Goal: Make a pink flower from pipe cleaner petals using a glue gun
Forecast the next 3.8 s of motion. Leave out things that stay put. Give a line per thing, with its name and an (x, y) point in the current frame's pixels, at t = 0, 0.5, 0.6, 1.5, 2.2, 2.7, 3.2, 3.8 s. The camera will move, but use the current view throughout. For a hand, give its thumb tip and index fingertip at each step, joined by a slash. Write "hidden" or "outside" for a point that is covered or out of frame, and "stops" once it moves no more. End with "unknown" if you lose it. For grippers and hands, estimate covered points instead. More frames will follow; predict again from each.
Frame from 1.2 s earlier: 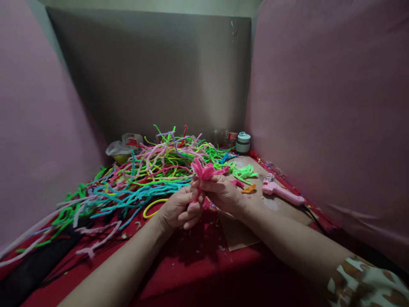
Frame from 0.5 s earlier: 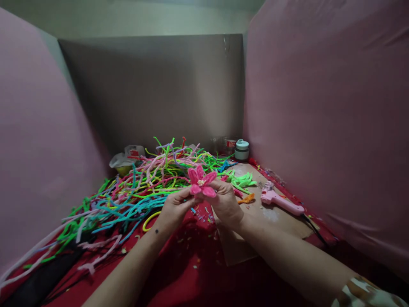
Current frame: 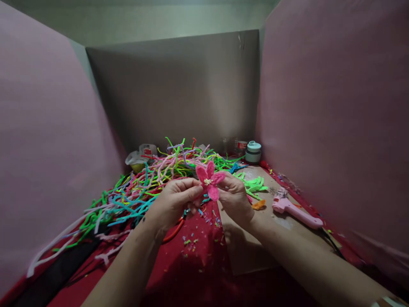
pink pipe cleaner flower: (208, 181) (209, 185) (211, 186) (211, 187) (218, 180) (219, 180) (216, 183) (219, 178)
left hand: (205, 189)/(201, 198) (203, 175)/(201, 182) (202, 180)/(201, 183) (212, 172)/(207, 180) (217, 198)/(209, 212) (209, 196)/(215, 192) (226, 204)/(218, 217) (216, 196)/(208, 189)
right hand: (209, 186)/(205, 189) (209, 191)/(204, 189) (211, 192)/(207, 193) (213, 192)/(212, 198) (217, 187)/(216, 189) (217, 188)/(221, 191) (219, 189)/(215, 193) (215, 184)/(214, 187)

